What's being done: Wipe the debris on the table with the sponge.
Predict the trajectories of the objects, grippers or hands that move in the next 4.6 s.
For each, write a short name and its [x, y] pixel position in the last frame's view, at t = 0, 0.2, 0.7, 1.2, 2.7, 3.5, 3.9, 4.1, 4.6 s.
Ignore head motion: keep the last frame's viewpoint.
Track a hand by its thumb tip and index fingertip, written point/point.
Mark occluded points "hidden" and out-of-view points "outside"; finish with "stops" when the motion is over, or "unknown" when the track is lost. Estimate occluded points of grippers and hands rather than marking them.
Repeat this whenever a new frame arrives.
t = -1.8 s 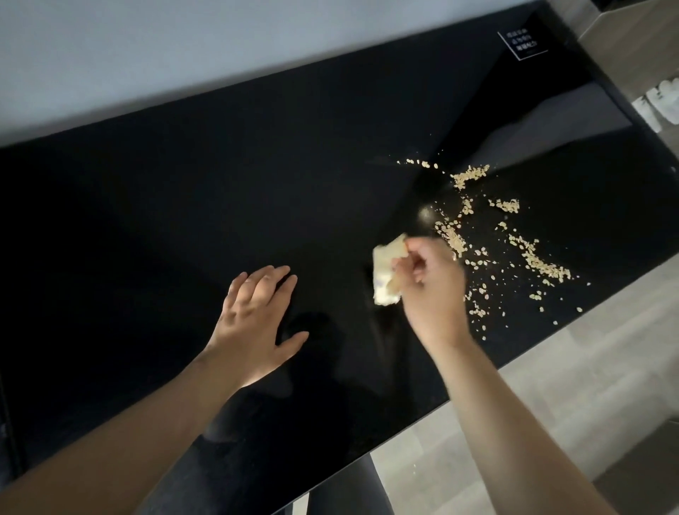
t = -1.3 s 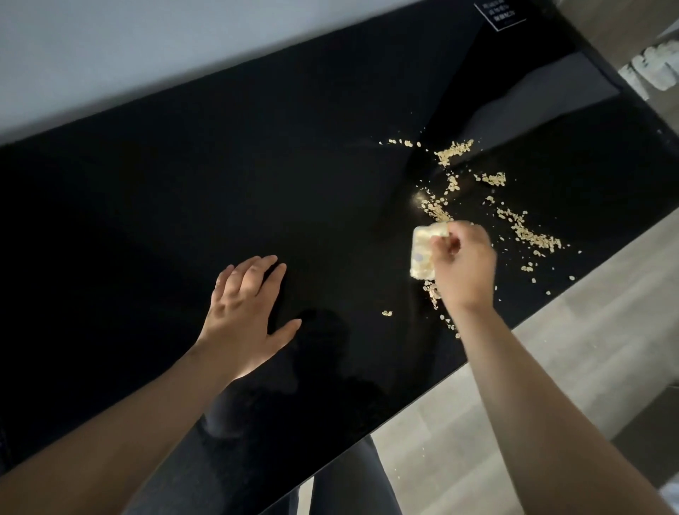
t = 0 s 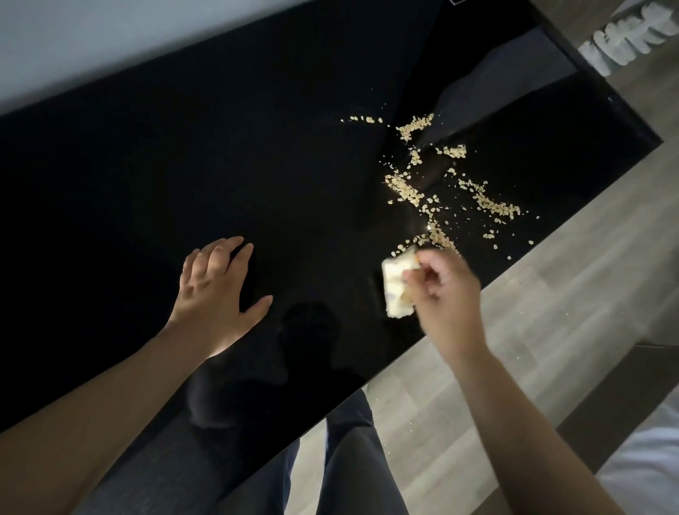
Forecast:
pale yellow sponge: [399, 284] [366, 326] [466, 276] [408, 250] [364, 152] [297, 109] [402, 145] [347, 128] [323, 122]
oat flake debris: [435, 193] [437, 196] [449, 191] [451, 178] [454, 170] [447, 151] [475, 166] [449, 145] [449, 145]
left hand: [271, 296]/[245, 241] [284, 304]/[260, 249] [351, 305]/[326, 253] [355, 296]/[322, 258] [316, 212]/[293, 188] [300, 185]/[281, 176] [300, 188]/[279, 176] [293, 183]/[275, 175] [275, 188]/[250, 178]
right hand: [409, 270]/[409, 258] [374, 316]/[375, 303] [478, 266]/[478, 255] [418, 237]/[416, 225] [376, 138]/[381, 133] [307, 93]/[308, 86] [413, 129]/[418, 123] [357, 116]/[357, 107] [332, 109]/[330, 101]

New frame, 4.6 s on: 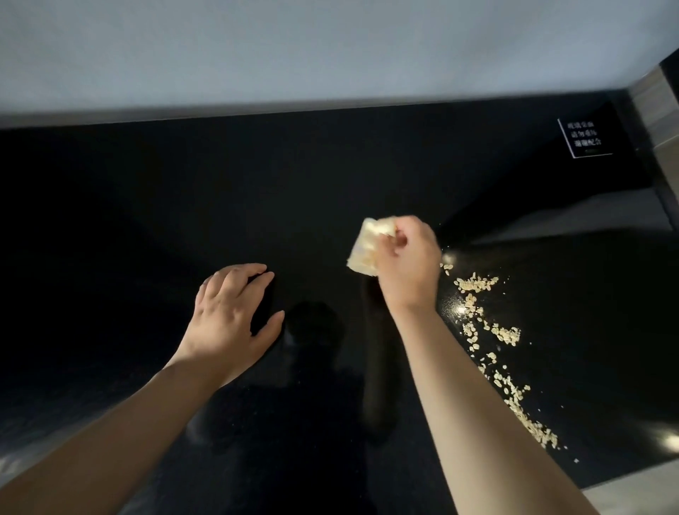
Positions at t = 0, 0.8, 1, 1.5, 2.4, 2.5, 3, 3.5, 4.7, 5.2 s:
pale yellow sponge: [369, 246] [420, 214] [445, 276] [387, 315] [387, 267] [352, 264] [430, 372] [398, 269] [489, 350] [496, 204]
oat flake debris: [493, 356] [493, 356] [497, 408] [525, 368] [525, 368] [525, 368] [510, 346] [492, 420] [502, 417] [504, 405]
left hand: [281, 312]/[267, 278] [359, 294]/[341, 256] [360, 295]/[341, 256] [334, 294]/[327, 258] [326, 304]/[314, 265] [312, 311]/[300, 272] [345, 322]/[331, 284] [354, 317]/[337, 280] [413, 314]/[378, 275] [410, 316]/[378, 277]
right hand: [385, 238]/[386, 229] [438, 207]/[446, 204] [468, 269]/[473, 270] [389, 304]/[398, 291] [390, 270]/[394, 267] [353, 267]/[363, 268] [434, 370]/[432, 370] [396, 278]/[404, 274] [495, 356]/[486, 351] [503, 208]/[500, 203]

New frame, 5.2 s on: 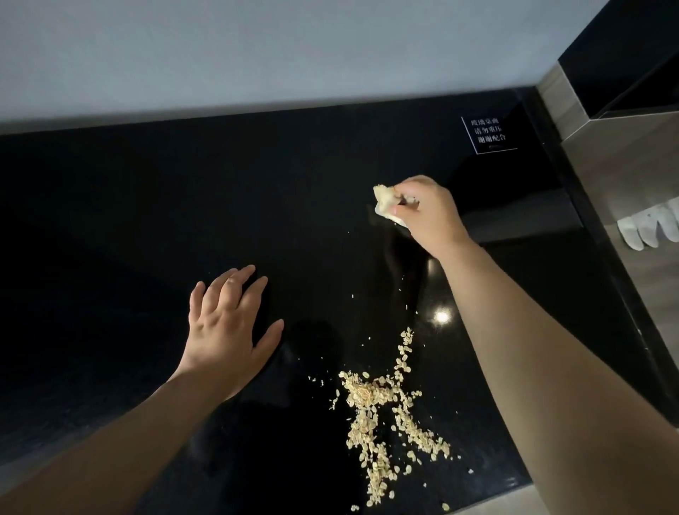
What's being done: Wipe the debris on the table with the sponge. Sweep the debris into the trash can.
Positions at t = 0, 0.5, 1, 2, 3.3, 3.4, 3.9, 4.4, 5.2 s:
pale yellow sponge: [388, 203] [375, 331] [332, 240] outside outside outside [352, 485] [343, 469] [353, 504]
black square trash can: hidden hidden hidden hidden [331, 383] [331, 383] [331, 383] [335, 388] [335, 417]
left hand: [281, 322]/[261, 283] [278, 324]/[260, 287] [274, 323]/[259, 285] outside/[228, 514] [330, 488]/[321, 504] [327, 467]/[316, 476] [302, 413]/[284, 400] [310, 402]/[295, 409] [295, 419]/[290, 429]
right hand: [395, 207]/[394, 202] [377, 334]/[365, 324] [335, 248]/[331, 234] outside outside outside [353, 487]/[354, 488] [345, 472]/[347, 464] [354, 506]/[357, 497]

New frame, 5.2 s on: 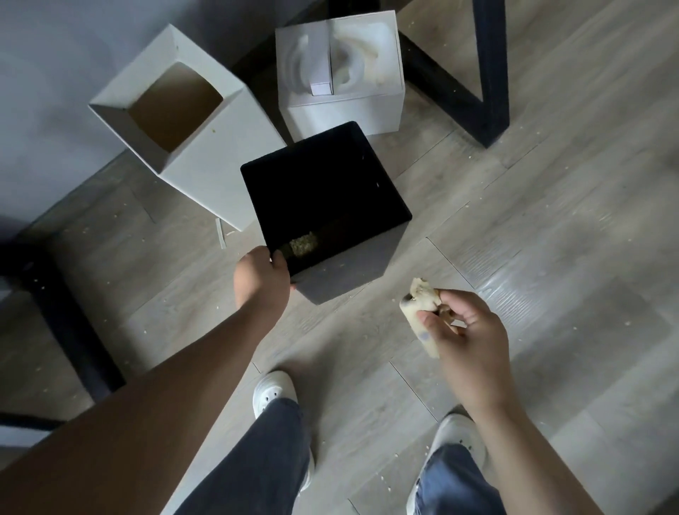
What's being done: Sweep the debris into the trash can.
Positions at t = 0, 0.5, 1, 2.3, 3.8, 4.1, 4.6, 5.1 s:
pale yellow sponge: [420, 311] outside hidden hidden hidden hidden hidden hidden
black square trash can: [327, 207] [436, 475] hidden hidden hidden hidden hidden hidden
left hand: [272, 250]/[275, 270] [259, 503]/outside unknown
right hand: [424, 314]/[422, 296] outside unknown

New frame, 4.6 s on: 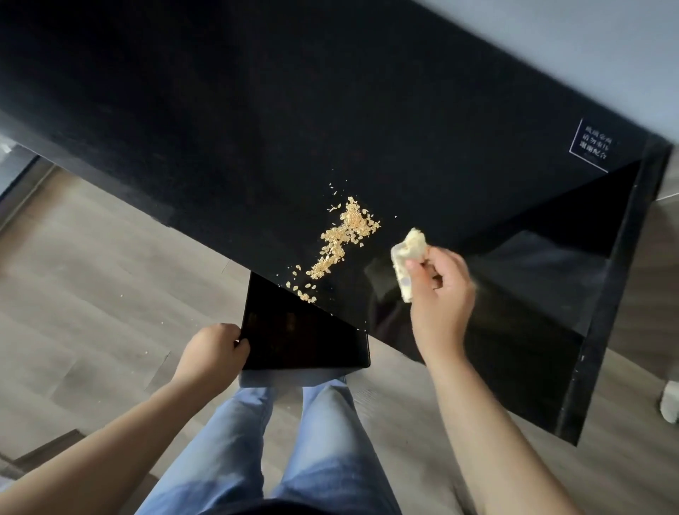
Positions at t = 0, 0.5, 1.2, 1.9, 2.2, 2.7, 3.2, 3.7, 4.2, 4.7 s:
pale yellow sponge: [408, 260] [358, 310] [432, 279] [405, 249] [425, 201] [302, 278] [398, 186] [279, 274] [398, 138] [293, 220]
black square trash can: [302, 336] [291, 340] [290, 340] [296, 335] [294, 334] [283, 329] [279, 325] [262, 321] [268, 315] [270, 314]
oat flake debris: [342, 238] [342, 238] [342, 238] [342, 238] [342, 238] [323, 243] [326, 235] [284, 297] [285, 261] [282, 265]
left hand: [235, 340]/[223, 357] [227, 344]/[214, 359] [224, 347]/[212, 362] [231, 346]/[221, 361] [232, 346]/[223, 363] [234, 339]/[226, 357] [224, 337]/[216, 355] [210, 339]/[203, 355] [213, 330]/[206, 346] [216, 328]/[210, 343]
right hand: [410, 263]/[413, 252] [362, 323]/[366, 310] [433, 281]/[438, 270] [409, 250]/[411, 246] [429, 195]/[432, 198] [304, 283]/[309, 280] [400, 182]/[404, 192] [287, 282]/[283, 273] [404, 135]/[403, 146] [298, 230]/[293, 231]

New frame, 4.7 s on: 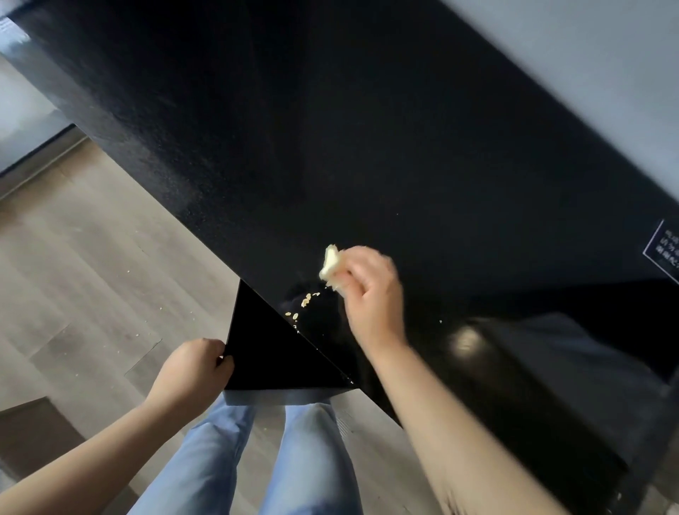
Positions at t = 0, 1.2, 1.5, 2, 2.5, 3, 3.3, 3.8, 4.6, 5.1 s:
pale yellow sponge: [331, 265] [304, 291] [396, 134] [361, 120] [267, 336] [452, 302] [299, 347] [469, 306] [491, 375] [320, 364]
black square trash can: [278, 355] [268, 349] [264, 344] [265, 339] [247, 349] [274, 367] [257, 367] [271, 375] [279, 378] [266, 371]
left hand: [218, 358]/[207, 374] [203, 357]/[191, 375] [205, 352]/[190, 367] [211, 332]/[198, 346] [194, 352]/[178, 365] [204, 362]/[184, 376] [200, 364]/[182, 379] [199, 365]/[180, 379] [213, 355]/[195, 370] [206, 351]/[190, 364]
right hand: [334, 277]/[328, 278] [310, 299]/[301, 294] [398, 135]/[398, 148] [369, 121]/[368, 136] [278, 337]/[267, 328] [454, 308]/[456, 301] [302, 351]/[304, 340] [478, 309]/[476, 301] [501, 378]/[509, 368] [332, 373]/[333, 356]

